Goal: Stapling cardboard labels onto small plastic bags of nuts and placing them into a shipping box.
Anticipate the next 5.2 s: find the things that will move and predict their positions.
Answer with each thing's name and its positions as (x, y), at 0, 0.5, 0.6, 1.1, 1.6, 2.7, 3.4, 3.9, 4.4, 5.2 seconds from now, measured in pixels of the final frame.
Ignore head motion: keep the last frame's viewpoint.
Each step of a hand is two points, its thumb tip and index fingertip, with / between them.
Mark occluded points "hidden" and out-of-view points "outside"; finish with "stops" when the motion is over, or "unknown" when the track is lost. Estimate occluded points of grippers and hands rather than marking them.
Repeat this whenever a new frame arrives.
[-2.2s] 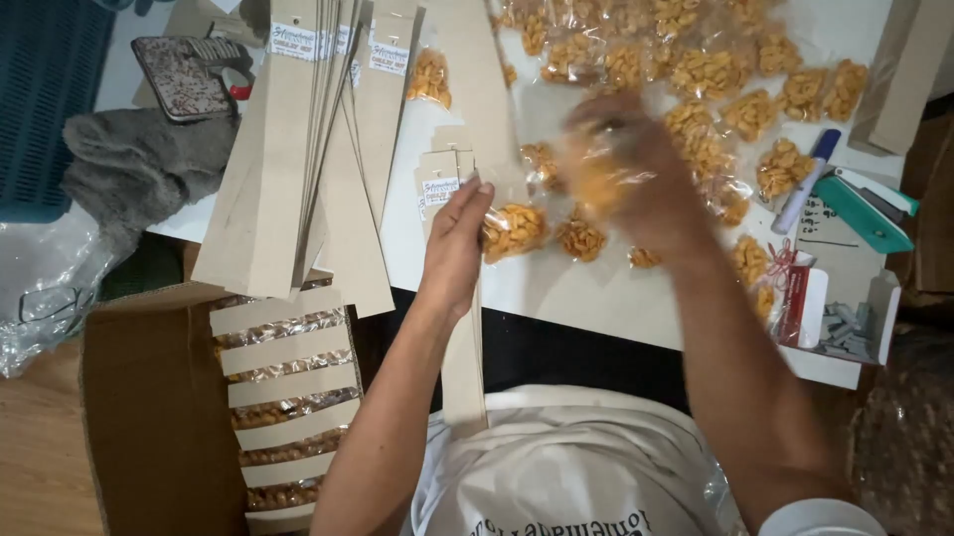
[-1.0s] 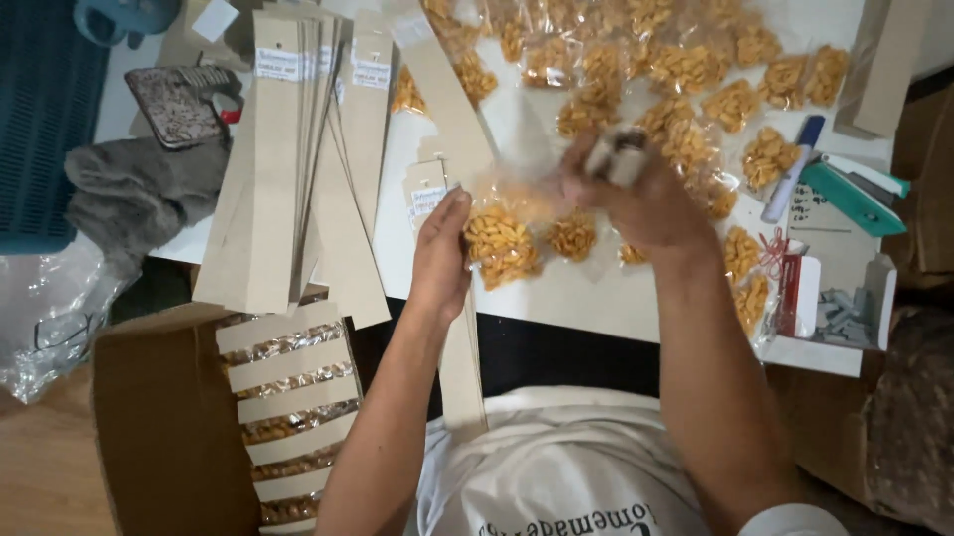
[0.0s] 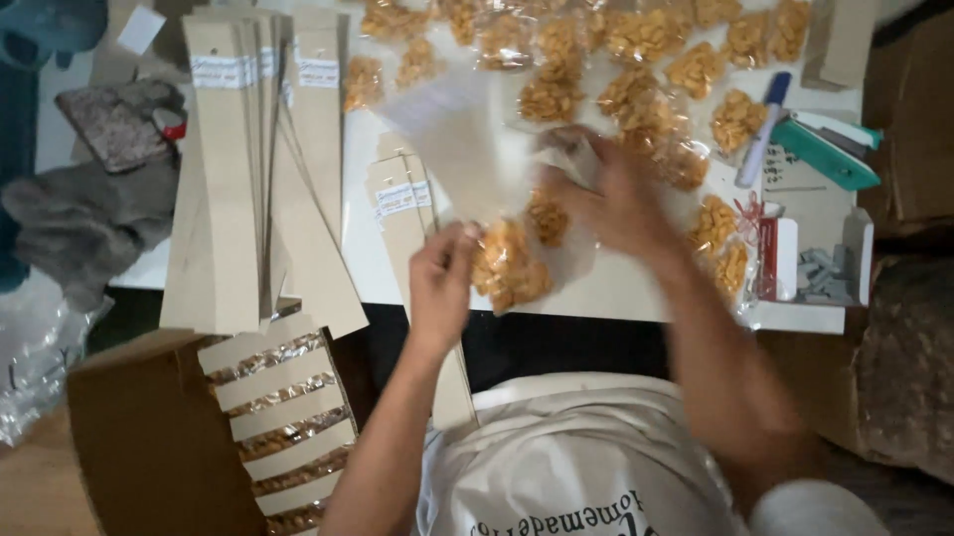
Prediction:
beige metal stapler: (563, 161) (539, 166) (519, 155) (501, 146) (594, 349) (477, 115) outside (484, 75) outside (468, 28)
labeled cardboard strip: (465, 164) (461, 115) (457, 112) (482, 124) (415, 140) (452, 111) (410, 125) (427, 106) (402, 108) (426, 119)
small bag of nuts: (519, 289) (514, 281) (509, 287) (506, 284) (498, 283) (515, 279) (503, 279) (507, 276) (512, 264) (510, 278)
small bag of nuts: (513, 272) (509, 263) (504, 268) (502, 264) (488, 262) (503, 259) (490, 257) (497, 255) (498, 245) (498, 256)
small bag of nuts: (547, 219) (547, 219) (547, 219) (547, 219) (547, 219) (480, 220) (459, 202) (478, 214) (473, 210) (480, 219)
left hand: (467, 231)/(487, 238) (454, 191)/(453, 187) (428, 187)/(490, 183) (484, 220)/(505, 200) (418, 184)/(417, 177) (460, 196)/(466, 179) (421, 159)/(430, 155) (429, 143)/(454, 166) (412, 144)/(418, 180) (422, 138)/(427, 188)
right hand: (538, 173)/(541, 138) (512, 192)/(513, 142) (493, 180)/(505, 160) (502, 71)/(465, 89) (600, 332)/(584, 297) (473, 43)/(493, 126) (524, 19)/outside (447, 94)/(467, 102) (513, 15)/outside (428, 13)/(444, 52)

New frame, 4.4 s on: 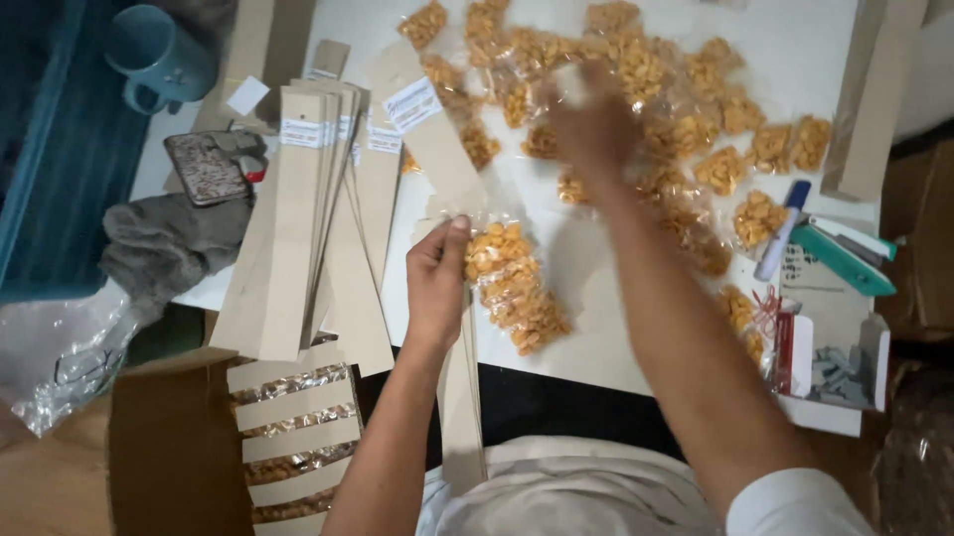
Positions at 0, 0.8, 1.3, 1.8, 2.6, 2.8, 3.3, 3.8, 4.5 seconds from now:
beige metal stapler: (568, 85) (526, 132) (463, 159) (499, 71) (511, 175) (530, 145) (565, 222) (739, 277) (545, 125)
labeled cardboard strip: (459, 186) (480, 199) (457, 188) (446, 217) (482, 231) (487, 236) (506, 275) (588, 311) (532, 231)
small bag of nuts: (541, 332) (539, 346) (536, 326) (538, 342) (543, 371) (548, 376) (584, 395) (624, 419) (601, 373)
small bag of nuts: (529, 313) (529, 324) (522, 307) (522, 323) (533, 349) (538, 353) (568, 371) (576, 361) (585, 347)
small bag of nuts: (508, 275) (512, 285) (499, 272) (492, 285) (512, 309) (517, 314) hidden hidden hidden
left hand: (464, 218)/(463, 246) (474, 214)/(472, 257) (456, 218)/(467, 234) (420, 211)/(422, 209) (440, 209)/(476, 212) (475, 227)/(493, 234) (499, 257)/(501, 274) (578, 339)/(594, 331) (512, 214)/(515, 238)
right hand: (561, 110)/(552, 79) (496, 121)/(502, 146) (454, 87)/(445, 129) (473, 81)/(497, 42) (479, 196)/(491, 175) (479, 156)/(494, 159) (536, 243)/(575, 151) (927, 257)/(829, 230) (827, 286)/(831, 264)

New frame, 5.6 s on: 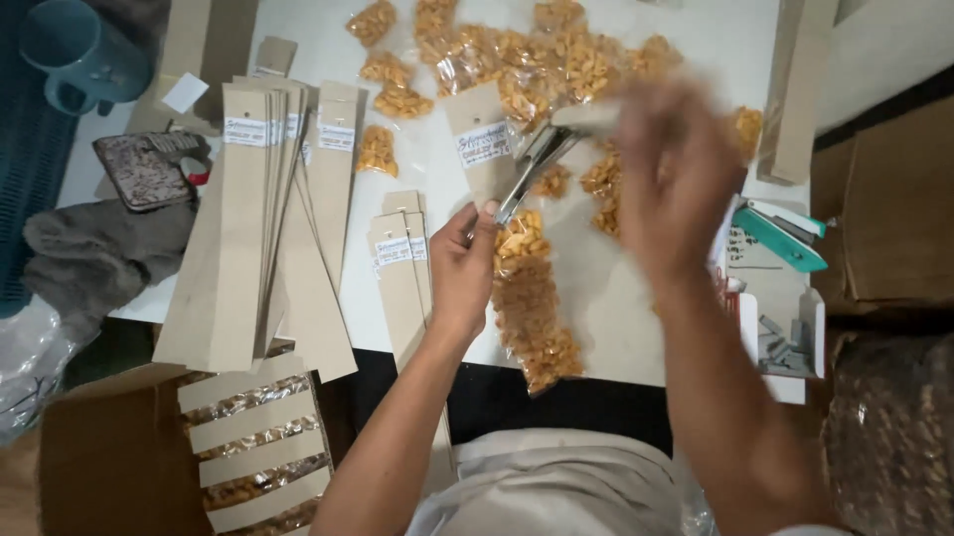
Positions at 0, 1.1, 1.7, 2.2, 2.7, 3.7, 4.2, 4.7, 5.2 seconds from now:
beige metal stapler: (540, 156) (613, 188) (584, 150) (552, 170) (597, 255) (617, 300) (696, 89) (550, 87) (400, 146)
labeled cardboard strip: (510, 231) (548, 265) (535, 249) (535, 258) (359, 411) hidden hidden hidden hidden
small bag of nuts: (553, 365) (577, 385) (552, 387) (554, 385) hidden hidden hidden hidden hidden
small bag of nuts: (541, 341) (569, 362) (546, 363) (547, 361) hidden hidden hidden hidden hidden
left hand: (494, 208)/(505, 223) (528, 226)/(538, 236) (486, 192)/(509, 187) (525, 224)/(543, 223) (304, 479)/(292, 426) (328, 444)/(323, 428) (349, 418)/(354, 410) (425, 422)/(389, 391) (429, 397)/(391, 359)
right hand: (633, 95)/(629, 96) (604, 198)/(593, 175) (546, 170)/(561, 173) (583, 102)/(540, 145) (575, 242)/(580, 237) (616, 302)/(611, 296) (675, 90)/(704, 70) (556, 93)/(561, 75) (415, 160)/(388, 126)

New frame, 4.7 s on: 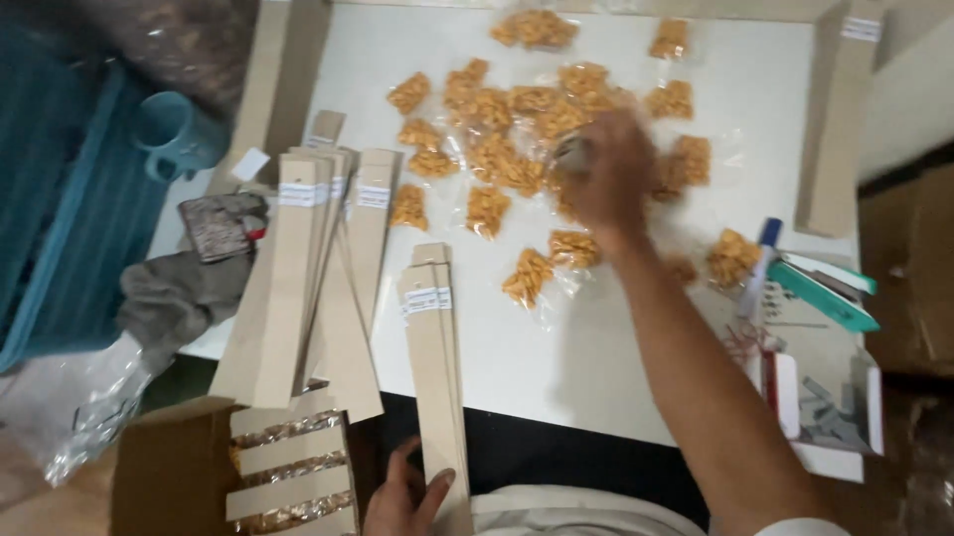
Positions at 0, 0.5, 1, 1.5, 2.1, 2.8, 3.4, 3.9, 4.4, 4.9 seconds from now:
beige metal stapler: (571, 155) (432, 208) (397, 108) (506, 256) (476, 417) (495, 363) (524, 344) (476, 326) (602, 455) (537, 329)
labeled cardboard strip: (437, 395) (428, 379) (408, 371) (420, 378) (337, 391) (403, 283) (395, 323) (423, 291) (391, 277) (459, 272)
small bag of nuts: (408, 207) (408, 207) (408, 207) (408, 207) (408, 207) (489, 399) (486, 392) (484, 368) (468, 373) (506, 390)
small bag of nuts: hidden hidden hidden (584, 365) (584, 365) (584, 365) (584, 365) (584, 365) (584, 365) (508, 365)
left hand: (450, 475)/(417, 439) (453, 450)/(419, 409) (439, 448)/(405, 420) (442, 442)/(415, 442) (372, 470)/(373, 467) (461, 395)/(472, 390) (451, 381)/(460, 386) (450, 378)/(432, 374) (439, 359)/(448, 349) (464, 345)/(500, 359)
right hand: (577, 160)/(581, 144) (446, 220)/(422, 191) (376, 122)/(396, 91) (527, 265)/(490, 233) (487, 384)/(473, 368) (477, 378)/(492, 348) (482, 368)/(486, 328) (486, 282)/(454, 294) (605, 440)/(606, 432) (514, 344)/(524, 327)

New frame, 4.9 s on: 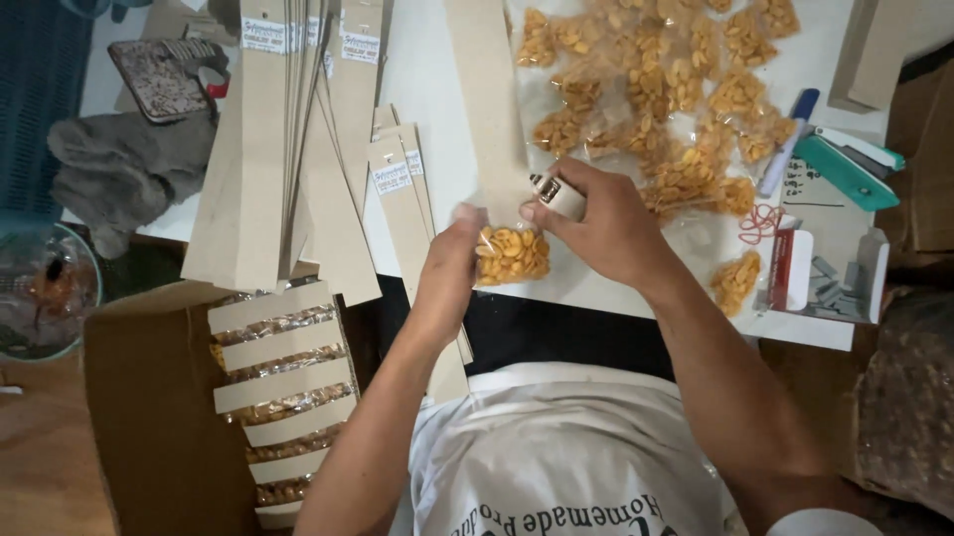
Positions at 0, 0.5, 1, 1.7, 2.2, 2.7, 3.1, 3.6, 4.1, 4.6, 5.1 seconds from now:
beige metal stapler: (558, 194) (528, 171) (633, 141) (561, 153) (544, 100) (604, 127) (544, 145) (512, 100) (523, 137) (513, 131) (505, 89)
labeled cardboard strip: (487, 97) (525, 85) (435, 83) (460, 69) (463, 64) (440, 79) (462, 78) (460, 77) (404, 124) (452, 92) (454, 93)
small bag of nuts: (511, 271) (516, 243) (495, 244) (501, 249) (509, 247) (501, 253) (505, 254) (504, 253) (499, 259) (504, 267) (504, 257)
small bag of nuts: (511, 249) (513, 230) (492, 224) (500, 231) (510, 233) (500, 236) (504, 239) (501, 237) (491, 241) (501, 247) (503, 238)
small bag of nuts: (584, 200) (584, 200) (584, 200) (545, 200) (514, 214) (498, 215) (499, 217) (500, 220) (484, 223) (495, 227) (501, 218)
small bag of nuts: hidden hidden hidden hidden hidden hidden (511, 208) (501, 204) (475, 206) (491, 212) (499, 201)
small bag of nuts: hidden hidden hidden hidden hidden hidden hidden (615, 134) (542, 168) (483, 195) (496, 184)
left hand: (485, 198)/(517, 224) (521, 221)/(528, 212) (470, 187)/(467, 179) (480, 183)/(474, 181) (489, 184)/(509, 203) (489, 181)/(481, 172) (467, 171)/(490, 170) (476, 188)/(487, 223) (442, 179)/(434, 174) (448, 152)/(475, 167) (466, 175)/(471, 215)
right hand: (531, 210)/(542, 192) (559, 84)/(524, 121) (589, 157)/(612, 148) (524, 167)/(535, 144) (500, 99)/(505, 111) (595, 153)/(625, 116) (523, 155)/(527, 133) (497, 55)/(509, 124) (551, 133)/(552, 130) (494, 153)/(500, 129) (499, 34)/(509, 102)

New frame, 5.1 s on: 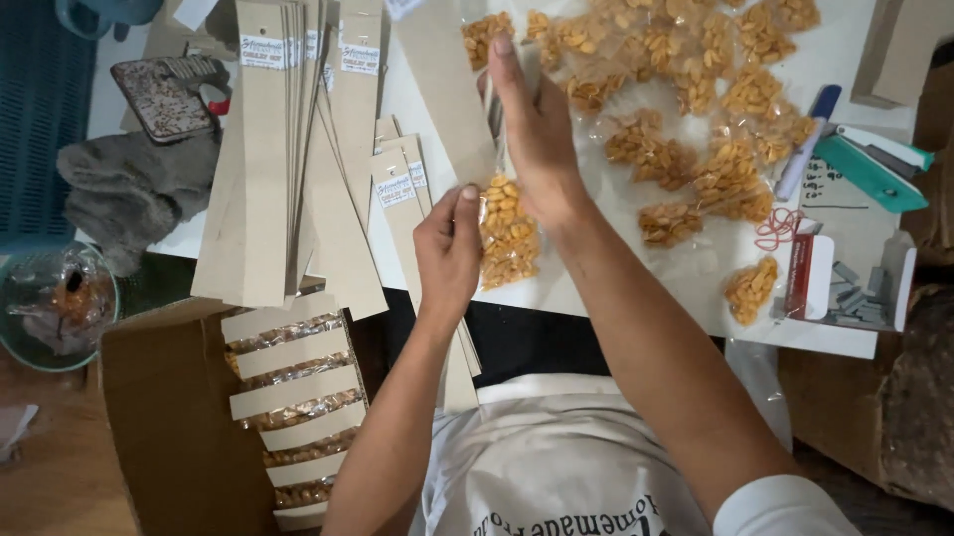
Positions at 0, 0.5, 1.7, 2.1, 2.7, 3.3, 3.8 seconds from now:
beige metal stapler: (507, 97) (561, 141) (617, 181) stops
labeled cardboard strip: (455, 104) (447, 127) (461, 157) stops
small bag of nuts: (499, 198) (488, 194) (477, 194) stops
left hand: (468, 191)/(474, 230) (460, 179)/(469, 164) (438, 208)/(436, 176) unknown
right hand: (497, 48)/(510, 115) (532, 147)/(570, 134) (584, 289)/(614, 263) (578, 340)/(587, 321) (535, 337)/(521, 311) (516, 283)/(507, 267) (548, 280)/(539, 259)

